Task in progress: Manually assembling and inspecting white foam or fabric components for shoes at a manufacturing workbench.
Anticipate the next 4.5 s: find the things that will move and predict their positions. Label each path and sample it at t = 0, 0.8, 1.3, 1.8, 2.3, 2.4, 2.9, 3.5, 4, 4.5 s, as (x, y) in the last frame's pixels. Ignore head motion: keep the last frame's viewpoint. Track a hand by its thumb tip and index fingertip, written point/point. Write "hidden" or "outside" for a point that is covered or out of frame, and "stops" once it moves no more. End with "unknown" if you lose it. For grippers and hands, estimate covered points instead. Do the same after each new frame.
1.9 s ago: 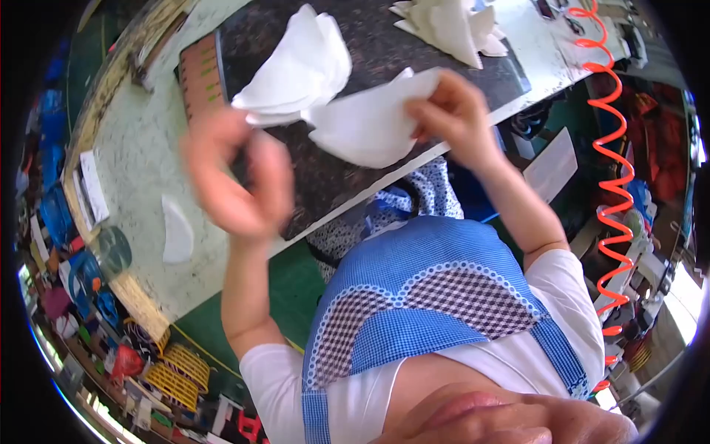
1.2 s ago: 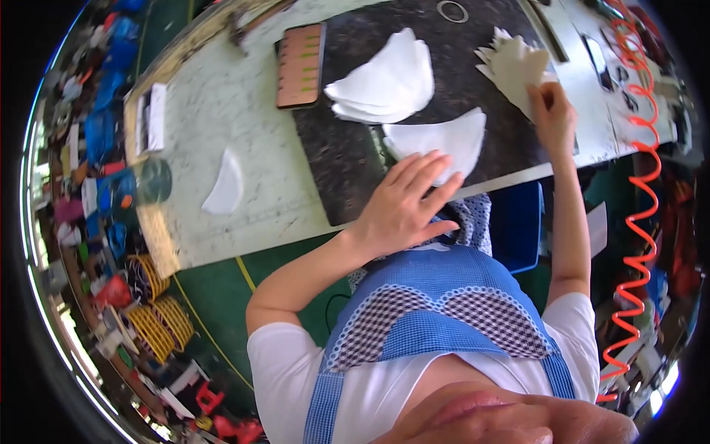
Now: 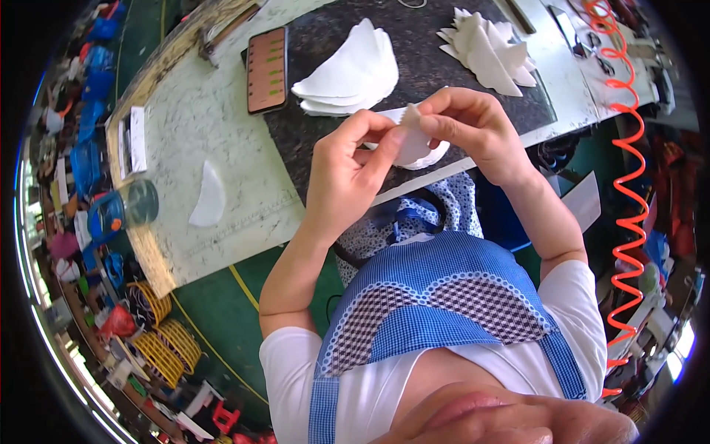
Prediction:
white half-moon fabric piece: (344, 69) (344, 69) (344, 69) (344, 69) (344, 69) (344, 69) (344, 69) (344, 69) (408, 145) (392, 151)
scalloped white adhesive piece: (410, 139) (426, 146) (414, 177) (382, 194) (392, 206) (377, 208) (419, 209) (408, 133) (433, 120) hidden
tan backing paper: hidden (435, 122) (543, 178) hidden hidden hidden hidden hidden hidden hidden
left hand: (406, 134)/(399, 135) (427, 162)/(444, 167) (325, 78)/(344, 140) (295, 107)/(352, 154) (277, 140)/(336, 162) (263, 143)/(323, 162) (435, 186)/(432, 173) (390, 134)/(364, 103) (400, 157)/(422, 108) (384, 141)/(382, 125)
right hand: (428, 126)/(420, 117) (444, 143)/(425, 153) (557, 169)/(558, 169) (415, 203)/(401, 197) (434, 198)/(419, 190) (463, 186)/(446, 175) (463, 212)/(462, 206) (435, 133)/(445, 137) (426, 181)/(444, 174) (426, 163)/(417, 133)

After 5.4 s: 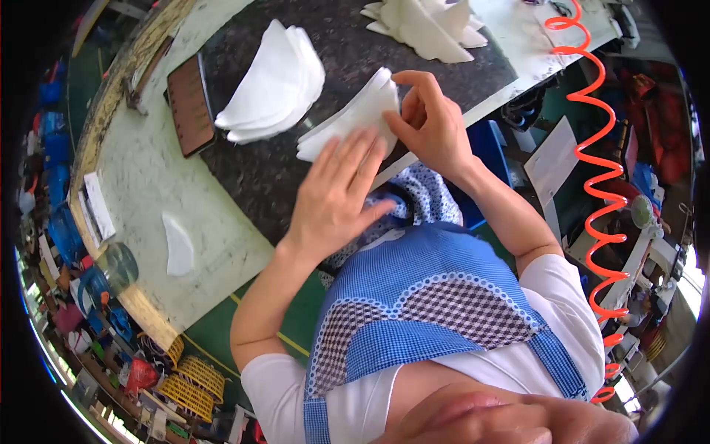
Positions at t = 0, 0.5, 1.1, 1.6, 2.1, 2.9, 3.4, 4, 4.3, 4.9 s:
scalloped white adhesive piece: hidden (395, 42) (359, 207) (378, 172) (450, 236) (351, 258) (311, 248) (359, 147) (353, 144) (347, 142)
tan backing paper: hidden hidden hidden (399, 138) (492, 117) hidden hidden hidden hidden hidden
left hand: (391, 203)/(384, 144) (417, 184)/(442, 156) (365, 172)/(364, 173) (394, 179)/(403, 175) (305, 186)/(335, 234) (225, 191)/(280, 239) (204, 212)/(282, 209) (334, 166)/(298, 121) (327, 152)/(307, 134) (260, 79)/(238, 81)
right hand: (392, 119)/(399, 86) (436, 75)/(440, 69) (392, 167)/(403, 160) (417, 97)/(392, 119) (526, 75)/(508, 72) (389, 222)/(386, 218) (489, 162)/(494, 162) (401, 136)/(396, 127) (384, 127)/(397, 127) (390, 147)/(392, 132)

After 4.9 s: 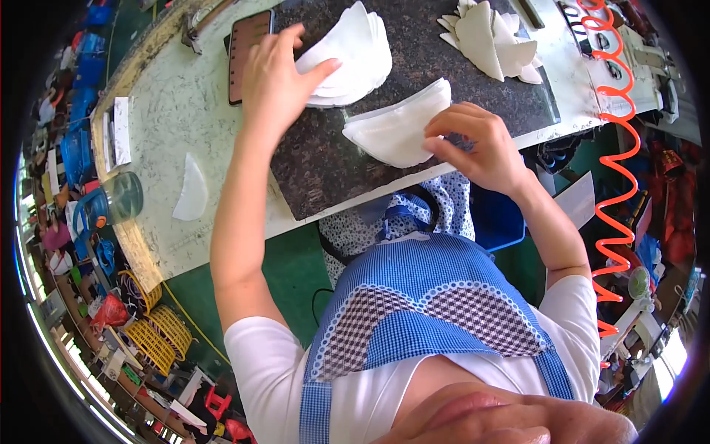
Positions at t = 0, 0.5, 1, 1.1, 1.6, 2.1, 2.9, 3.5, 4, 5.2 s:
white half-moon fabric piece: (338, 53) (316, 24) (242, 44) (261, 60) (424, 118) (422, 118) (422, 118) (422, 118) (422, 118) hidden
white half-moon fabric piece: hidden hidden hidden hidden (341, 59) (341, 59) (341, 59) (341, 59) (341, 59) (394, 271)
scalloped white adhesive piece: hidden hidden hidden hidden (488, 46) (364, 105) (456, 234) (491, 196) (431, 217) (412, 128)
tan backing paper: hidden hidden hidden hidden hidden hidden (457, 232) (494, 136) hidden hidden
left hand: (331, 49)/(309, 44) (307, 23)/(307, 34) (253, 60)/(258, 81) (268, 75)/(274, 85) (403, 136)/(417, 103) (440, 146)/(471, 98) (456, 203)/(467, 156) (470, 299)/(443, 278) (444, 218)/(438, 173) (395, 256)/(400, 243)
right hand: (435, 148)/(441, 135) (477, 123)/(476, 125) (362, 54)/(374, 39) (368, 51)/(386, 25) (474, 66)/(498, 61) (457, 129)/(458, 110) (464, 180)/(450, 192) (520, 101)/(501, 105) (439, 235)/(439, 226) (488, 183)/(464, 122)

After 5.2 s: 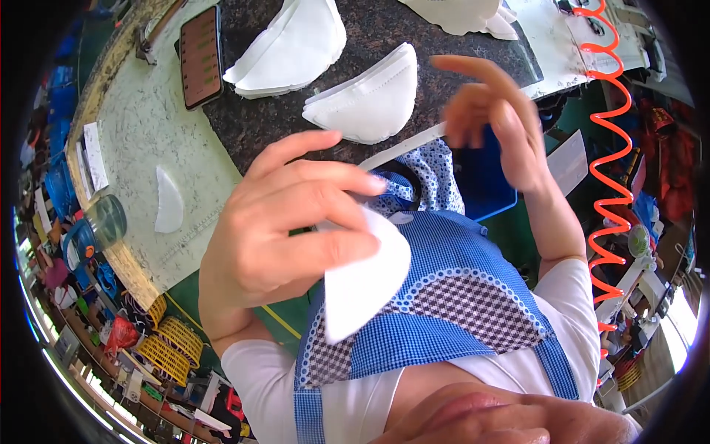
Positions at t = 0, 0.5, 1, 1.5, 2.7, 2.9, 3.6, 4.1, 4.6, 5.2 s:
white half-moon fabric piece: (364, 272) (369, 92) (388, 95) (388, 95) (388, 95) (388, 95) (388, 95) (388, 95) hidden hidden
scalloped white adhesive piece: hidden hidden (385, 67) (402, 145) (366, 195) (331, 169) (317, 203) (392, 188) (365, 109) (365, 103)
tan backing paper: hidden hidden hidden (396, 154) (512, 118) (509, 168) hidden hidden hidden hidden
left hand: (366, 252)/(367, 239) (392, 172)/(384, 123) (407, 115)/(389, 52) (403, 123)/(396, 126) (302, 156)/(320, 196) (247, 73)/(277, 137) (176, 146)/(241, 190) (412, 196)/(403, 147) (343, 116)/(318, 90) (286, 52)/(262, 42)
right hand: (463, 158)/(430, 90) (415, 81)/(432, 40) (434, 61)/(442, 47) (425, 124)/(422, 123) (536, 90)/(523, 88) (517, 131)/(517, 123) (453, 147)/(437, 138) (420, 191)/(425, 193) (392, 110)/(412, 114) (435, 91)/(433, 91)

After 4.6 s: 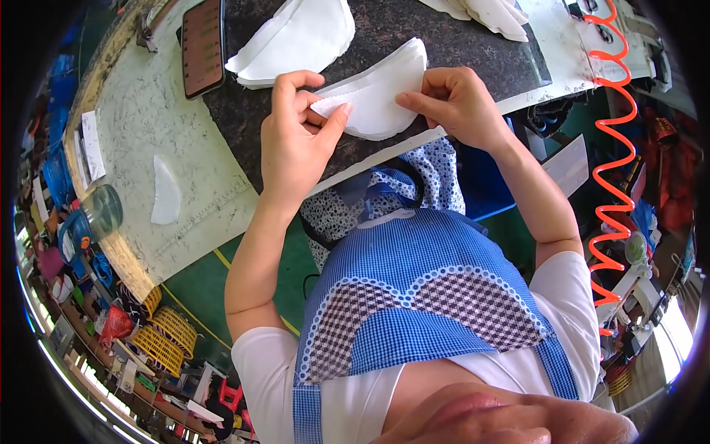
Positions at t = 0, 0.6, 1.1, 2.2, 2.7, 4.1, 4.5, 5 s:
white half-moon fabric piece: (297, 39) (304, 32) (341, 5) (399, 84) (399, 84) (399, 84) (399, 84) hidden
scalloped white adhesive piece: hidden hidden (499, 7) (425, 61) (426, 209) (365, 156) (419, 199) (380, 98)
tan backing paper: hidden hidden hidden hidden (423, 202) (508, 165) hidden hidden
left hand: (350, 108)/(325, 81) (294, 40)/(270, 30) (312, 41)/(307, 39) (420, 70)/(416, 41) (439, 164)/(440, 102) (260, 48)/(294, 115) (392, 208)/(358, 116) (353, 101)/(330, 70)
right hand: (400, 104)/(419, 110) (445, 88)/(442, 88) (506, 20)/(516, 15) (456, 56)/(445, 40) (456, 163)/(452, 171) (518, 140)/(524, 140) (433, 193)/(438, 193) (409, 89)/(429, 95)

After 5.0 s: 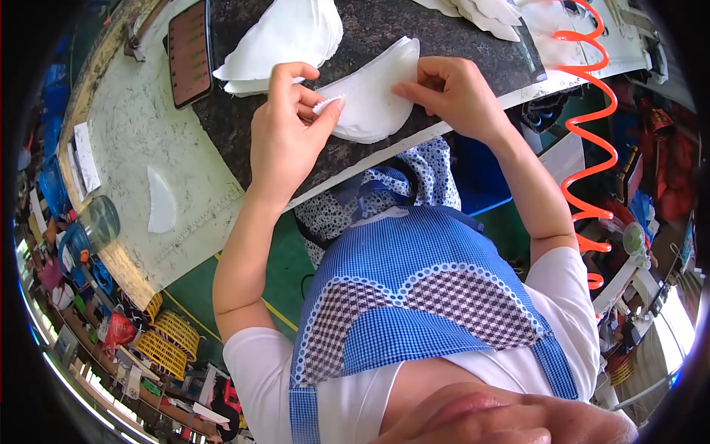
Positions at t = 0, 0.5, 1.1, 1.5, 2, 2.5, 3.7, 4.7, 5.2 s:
white half-moon fabric piece: (277, 39) (371, 204) (362, 88) (366, 90) (366, 90) (366, 90) (366, 90) (366, 90) hidden
scalloped white adhesive piece: hidden hidden hidden outside (400, 83) (407, 150) (326, 206) (386, 194) (363, 105)
tan backing paper: hidden hidden hidden hidden (400, 83) (426, 115) hidden hidden hidden
left hand: (342, 105)/(317, 75) (345, 200)/(353, 175) (375, 178)/(376, 122) (390, 151)/(399, 123) (407, 70)/(394, 77) (406, 149)/(430, 137) (219, 108)/(269, 177) (410, 192)/(401, 155) (339, 110)/(312, 80)
right hand: (398, 90)/(418, 96) (436, 166)/(449, 131) (429, 58)/(446, 33) (493, 5)/outside (430, 69)/(416, 67) (438, 98)/(416, 116) (385, 189)/(378, 182) (409, 198)/(411, 187) (393, 95)/(411, 100)

